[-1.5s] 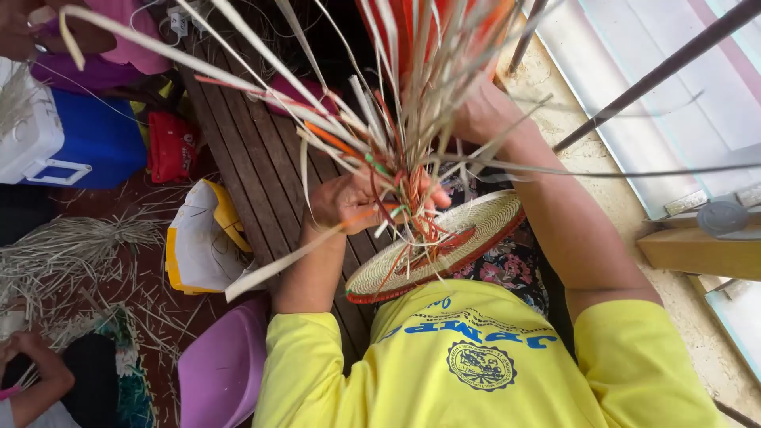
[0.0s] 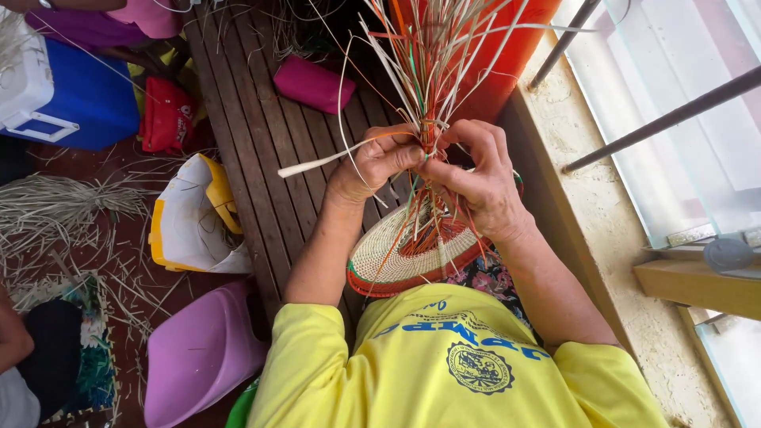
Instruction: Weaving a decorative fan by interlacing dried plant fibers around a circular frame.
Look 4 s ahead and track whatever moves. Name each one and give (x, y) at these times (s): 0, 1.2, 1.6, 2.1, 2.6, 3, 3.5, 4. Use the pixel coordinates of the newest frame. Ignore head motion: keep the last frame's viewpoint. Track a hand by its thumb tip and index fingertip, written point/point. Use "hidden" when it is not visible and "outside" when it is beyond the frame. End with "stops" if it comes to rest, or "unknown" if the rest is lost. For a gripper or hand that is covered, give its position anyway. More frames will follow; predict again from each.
woven fiber fan with loose strands: (433, 214) (468, 215) (470, 216) (471, 216) (465, 213) (471, 216) (464, 218) (477, 219)
left hand: (429, 151)/(434, 151) (484, 151)/(479, 167) (477, 155)/(480, 157) (487, 152)/(482, 158) (482, 150)/(478, 164) (478, 159)/(475, 164) (465, 139)/(467, 155) (476, 157)/(478, 150)
right hand: (428, 177)/(420, 167) (483, 156)/(490, 132) (480, 152)/(495, 144) (478, 159)/(488, 159) (470, 170)/(476, 152) (481, 140)/(474, 139) (457, 188)/(453, 184) (481, 135)/(474, 135)

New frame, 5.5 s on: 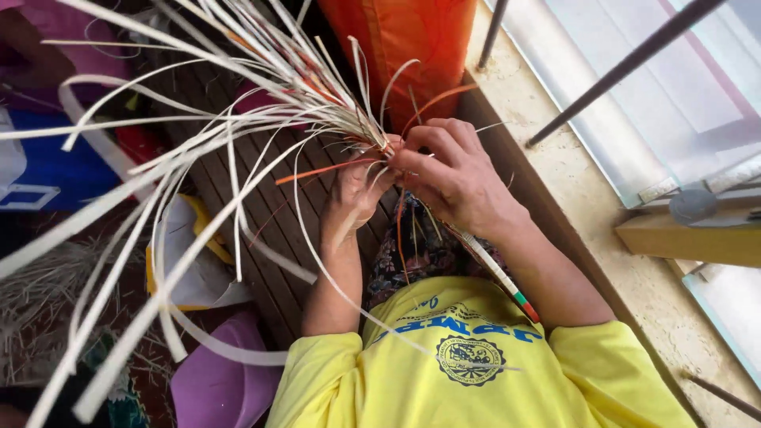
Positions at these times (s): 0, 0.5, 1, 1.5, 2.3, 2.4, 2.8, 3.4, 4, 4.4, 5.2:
woven fiber fan with loose strands: (458, 232) (453, 221) (429, 204) (420, 202) (426, 215) (422, 210) (419, 215) (417, 214) (423, 211) (423, 217) (420, 211)
left hand: (400, 168)/(404, 151) (410, 162)/(416, 150) (379, 124)/(385, 112) (388, 142)/(401, 126) (404, 170)/(422, 159) (402, 158)/(418, 143) (404, 150)/(408, 126) (410, 152)/(407, 142) (403, 154)/(409, 159) (414, 158)/(418, 162) (407, 151)/(404, 173)
right hand: (400, 177)/(393, 161) (416, 180)/(404, 175) (383, 140)/(377, 116) (411, 149)/(418, 122) (413, 104)/(425, 107) (415, 131)/(430, 81) (397, 164)/(389, 134) (402, 169)/(396, 163) (414, 137)/(402, 120) (393, 147)/(409, 130) (482, 208)/(474, 178)

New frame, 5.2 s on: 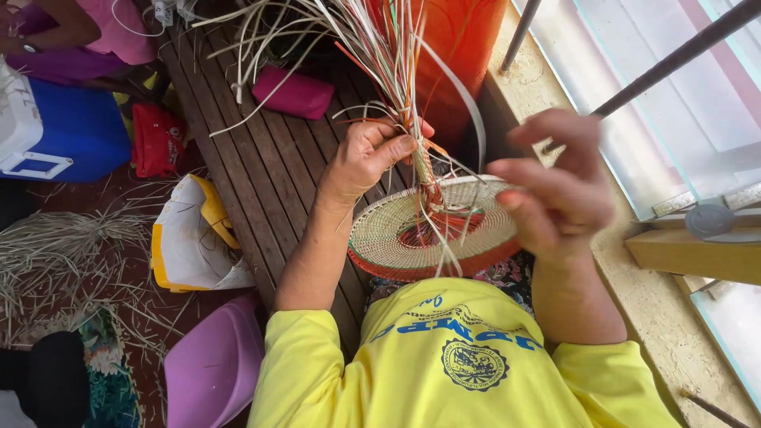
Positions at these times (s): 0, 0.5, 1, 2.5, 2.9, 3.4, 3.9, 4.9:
left hand: (427, 141)/(422, 163) (434, 152)/(424, 162) (421, 135)/(435, 128) (436, 127)/(433, 149) (433, 123)/(422, 153) (432, 141)/(425, 155) (421, 144)/(435, 136) (426, 144)/(435, 135)
right hand: (500, 198)/(494, 170) (421, 136)/(420, 122) (451, 148)/(448, 127) (420, 166)/(426, 161) (476, 135)/(467, 119) (423, 129)/(413, 122) (413, 139)/(424, 129) (504, 166)/(480, 122)

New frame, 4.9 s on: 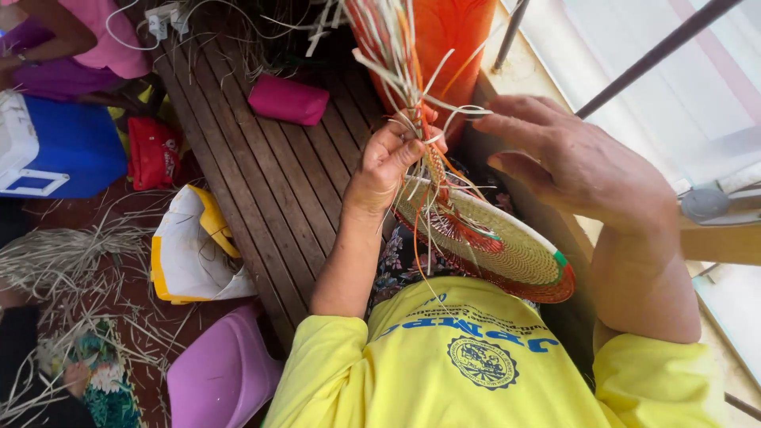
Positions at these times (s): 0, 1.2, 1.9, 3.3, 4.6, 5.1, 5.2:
woven fiber fan with loose strands: (445, 204) (440, 214) (439, 214) (446, 212) (435, 216) (407, 176) (408, 173)
left hand: (421, 144)/(430, 136) (418, 162)/(426, 153) (412, 167)/(426, 155) (412, 163)/(417, 168) (401, 178)/(403, 159) (367, 122)/(357, 81) (373, 132)/(378, 108)
right hand: (497, 162)/(472, 122) (426, 170)/(408, 160) (418, 177)/(414, 138) (397, 144)/(393, 141) (433, 72)/(436, 82) (399, 173)/(398, 159) (416, 214)/(418, 191)

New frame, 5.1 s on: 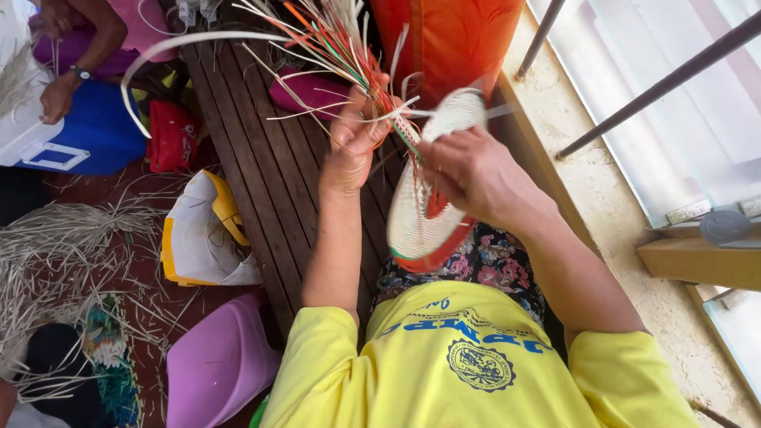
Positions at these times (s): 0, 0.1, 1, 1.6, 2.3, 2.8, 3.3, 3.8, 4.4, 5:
woven fiber fan with loose strands: (426, 176) (428, 173) (449, 188) (446, 208) (440, 192) (447, 188) (450, 188) (454, 191) (447, 199) (461, 183)
left hand: (390, 119)/(383, 78) (395, 130)/(402, 107) (427, 133)/(437, 119) (420, 159)/(434, 148) (438, 131)/(439, 117) (448, 130)/(450, 122) (451, 133)/(458, 121) (457, 132)/(461, 120) (459, 133)/(459, 128) (435, 134)/(435, 138)
right hand: (419, 172)/(419, 158) (434, 214)/(436, 191) (334, 317)/(315, 299) (440, 107)/(448, 117) (426, 156)/(431, 115) (433, 138)/(427, 128) (461, 130)/(461, 118) (449, 122)/(440, 121) (442, 184)/(438, 179) (430, 129)/(424, 108)

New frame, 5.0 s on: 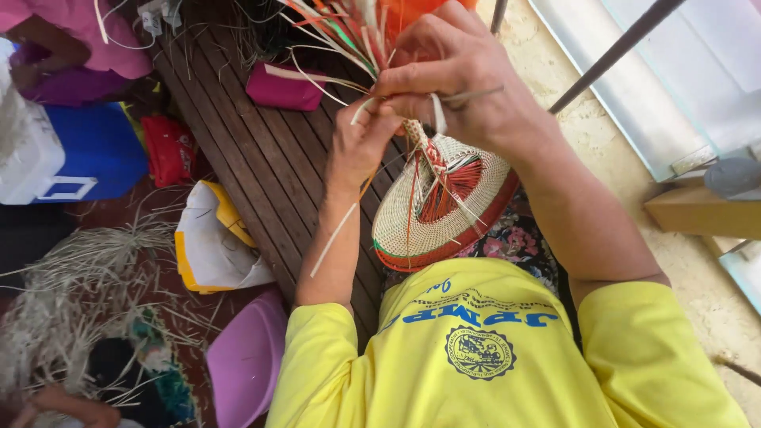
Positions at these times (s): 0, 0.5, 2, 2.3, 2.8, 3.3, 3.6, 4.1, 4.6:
woven fiber fan with loose strands: (433, 164) (429, 176) (424, 179) (425, 172) (422, 178) (410, 175) (404, 184) (412, 183) (413, 184)
left hand: (399, 113)/(404, 117) (386, 117)/(395, 102) (376, 117)/(381, 103) (367, 120)/(367, 109) (383, 123)/(395, 106) (388, 124)/(393, 102) (393, 121)/(394, 114) (389, 128)/(391, 137) (397, 123)/(401, 124)
right hand: (381, 114)/(373, 91) (393, 127)/(379, 123) (393, 142)/(378, 137) (385, 130)/(351, 92) (416, 134)/(422, 120) (395, 156)/(382, 109) (385, 149)/(358, 111) (385, 138)/(370, 120) (395, 135)/(389, 129)

